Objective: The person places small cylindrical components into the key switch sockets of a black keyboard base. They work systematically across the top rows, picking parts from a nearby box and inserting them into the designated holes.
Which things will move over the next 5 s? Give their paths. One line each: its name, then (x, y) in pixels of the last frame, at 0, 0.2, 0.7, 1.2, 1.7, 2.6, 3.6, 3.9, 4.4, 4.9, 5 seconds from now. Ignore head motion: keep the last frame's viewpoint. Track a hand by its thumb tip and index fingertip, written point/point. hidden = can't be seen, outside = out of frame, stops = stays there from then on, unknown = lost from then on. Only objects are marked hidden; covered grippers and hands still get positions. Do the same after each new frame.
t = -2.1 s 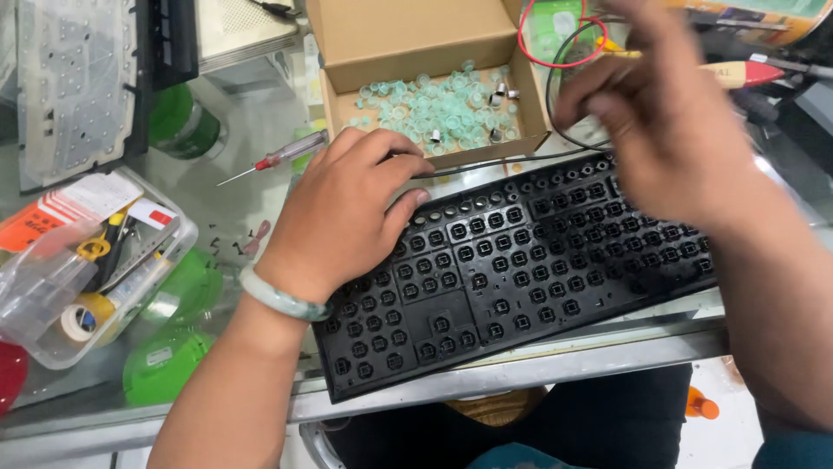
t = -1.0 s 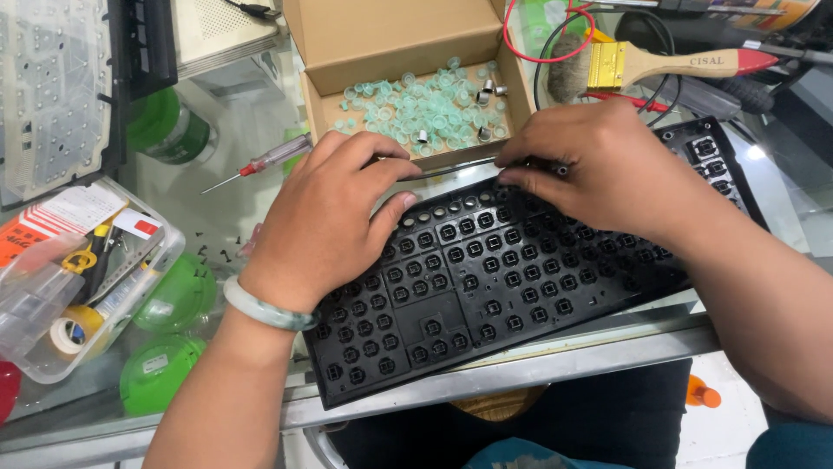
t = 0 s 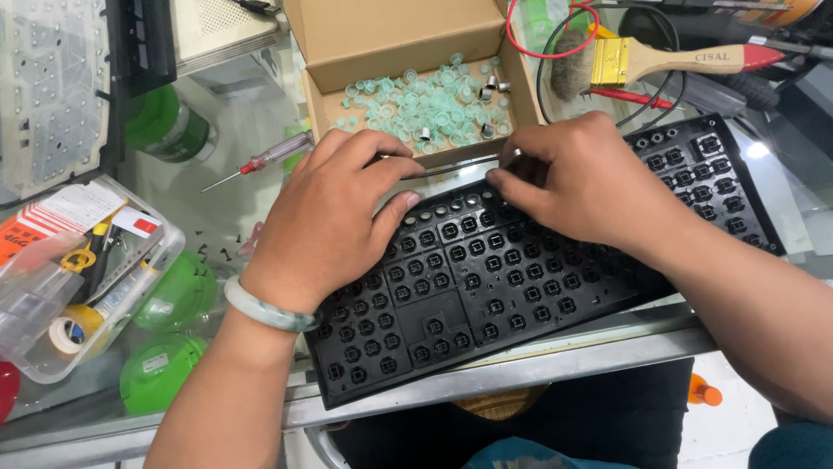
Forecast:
thin metal tweezers: (515, 155) (516, 150) (522, 152) (523, 149) (528, 145) hidden (574, 158) (515, 163) (538, 173) (527, 176) (529, 175)
right hand: (491, 178)/(515, 177) (490, 176)/(507, 174) (501, 170)/(499, 172) (504, 166)/(500, 172) (504, 161)/(506, 165) (514, 202)/(491, 196) (521, 201)/(527, 163) (519, 164)/(519, 153) (516, 200)/(513, 192) (510, 206)/(510, 200) (508, 204)/(508, 198)

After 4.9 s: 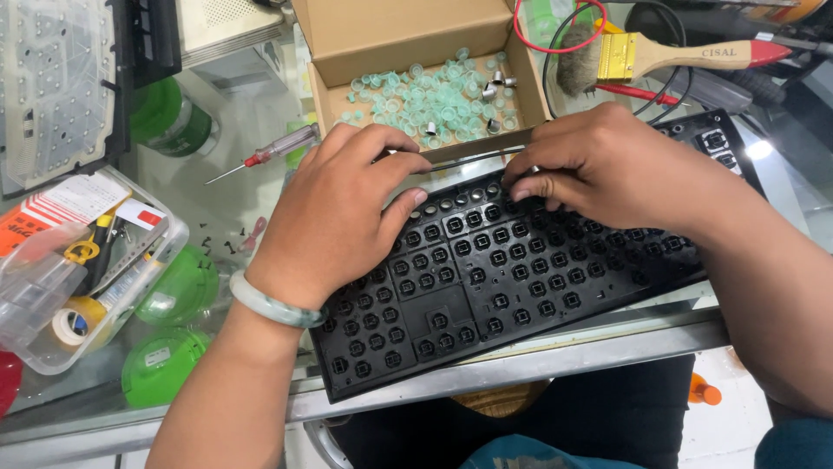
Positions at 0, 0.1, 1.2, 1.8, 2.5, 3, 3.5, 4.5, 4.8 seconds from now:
thin metal tweezers: (534, 171) (535, 170) (537, 163) (538, 164) (542, 161) (578, 90) (584, 148) (560, 155) (560, 153)
right hand: (516, 201)/(516, 195) (514, 199)/(514, 193) (511, 185)/(510, 181) (512, 188)/(509, 182) (511, 185)/(513, 180) (544, 86)/(551, 96) (545, 176)/(544, 171) (529, 180)/(523, 178) (529, 178)/(526, 176)

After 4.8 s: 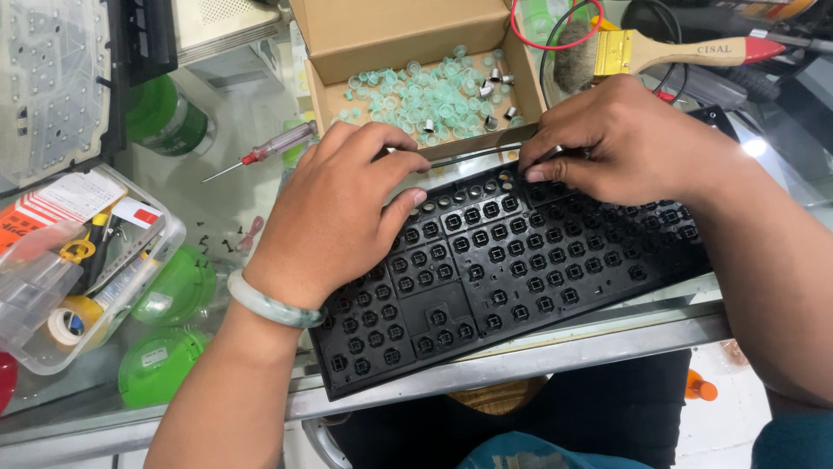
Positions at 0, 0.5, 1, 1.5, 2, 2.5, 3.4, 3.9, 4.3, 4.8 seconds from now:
thin metal tweezers: (557, 150) (558, 150) (571, 113) (536, 142) (540, 169) (556, 129) hidden hidden (544, 123) (548, 150)
small silver cylindrical button: (509, 152) (509, 152) (509, 152) (509, 152) (501, 152) (507, 103) (510, 117) stops
right hand: (526, 175)/(523, 172) (524, 173)/(525, 172) (537, 118)/(544, 123) (570, 122)/(521, 134) (535, 145)/(506, 149) (533, 86)/(510, 91) (565, 107)/(568, 116) (542, 136)/(529, 128) (539, 158)/(558, 136) (544, 165)/(514, 149)

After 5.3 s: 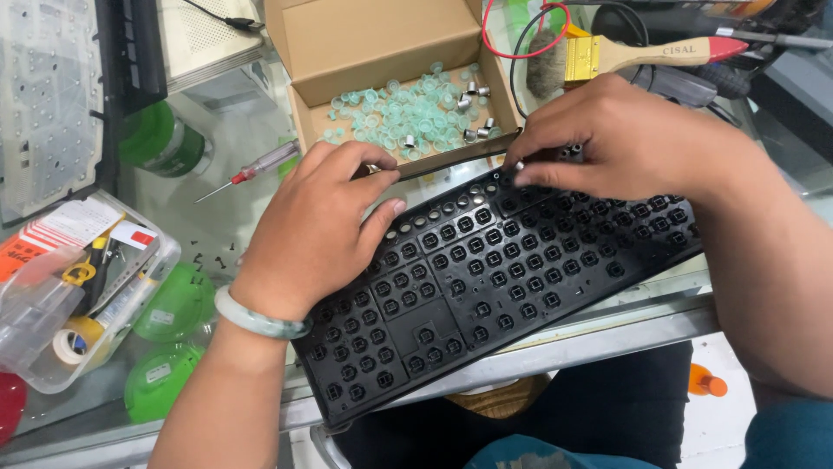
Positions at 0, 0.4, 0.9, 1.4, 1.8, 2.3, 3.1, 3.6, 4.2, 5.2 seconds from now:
thin metal tweezers: (519, 165) (539, 154) hidden hidden hidden hidden hidden (576, 92) (526, 168) (565, 130)
small silver cylindrical button: hidden hidden hidden hidden hidden hidden hidden (508, 179) (503, 178) (484, 112)
right hand: (520, 187)/(512, 170) (505, 174)/(511, 164) (521, 163)/(535, 172) (513, 162)/(527, 174) (513, 165)/(536, 177) (517, 168)/(536, 179) (528, 160)/(532, 175) (566, 100)/(567, 113) (522, 180)/(505, 180) (533, 163)/(538, 137)

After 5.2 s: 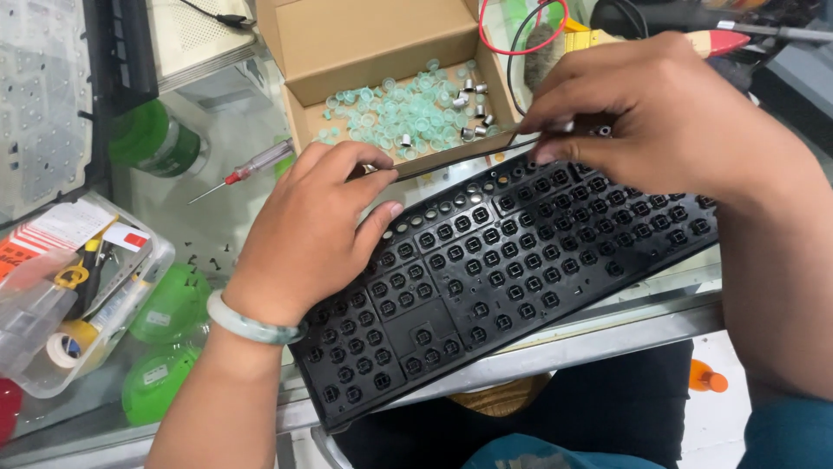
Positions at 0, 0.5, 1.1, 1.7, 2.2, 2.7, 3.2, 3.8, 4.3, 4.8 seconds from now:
thin metal tweezers: (562, 128) (536, 136) (555, 138) hidden hidden hidden hidden hidden hidden (599, 86)
right hand: (530, 161)/(534, 134) (572, 118)/(521, 138) (530, 151)/(526, 129) (537, 161)/(533, 153) (531, 165)/(547, 155) (526, 157)/(538, 155) (529, 170)/(532, 169) (532, 163)/(542, 167) (535, 156)/(539, 167) (559, 93)/(609, 103)

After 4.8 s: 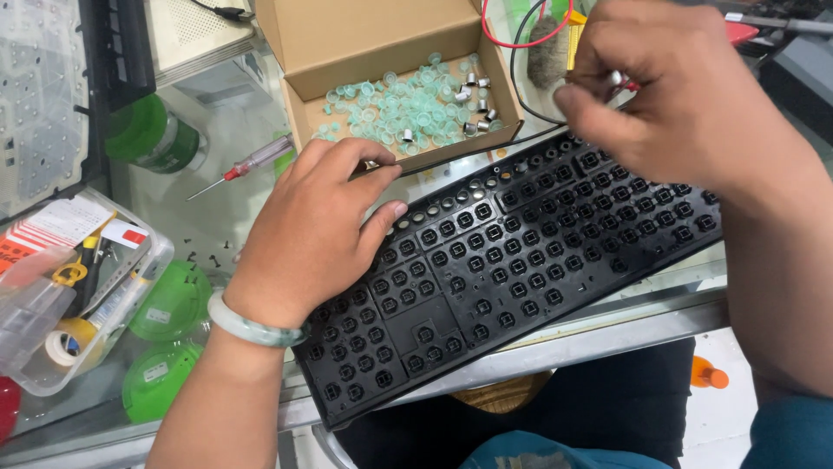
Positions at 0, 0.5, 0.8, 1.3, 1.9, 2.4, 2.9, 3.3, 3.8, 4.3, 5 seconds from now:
thin metal tweezers: (604, 81) (609, 53) (612, 35) (617, 5) (585, 100) (565, 132) (567, 129) hidden hidden hidden hidden
right hand: (564, 88)/(614, 98) (537, 165)/(537, 159) (532, 163)/(543, 166) outside/(593, 63) (555, 124)/(575, 110) (545, 154)/(561, 152) (560, 141)/(580, 154) (551, 147)/(564, 158) (557, 150)/(583, 162) (556, 148)/(571, 160) (561, 151)/(561, 158)

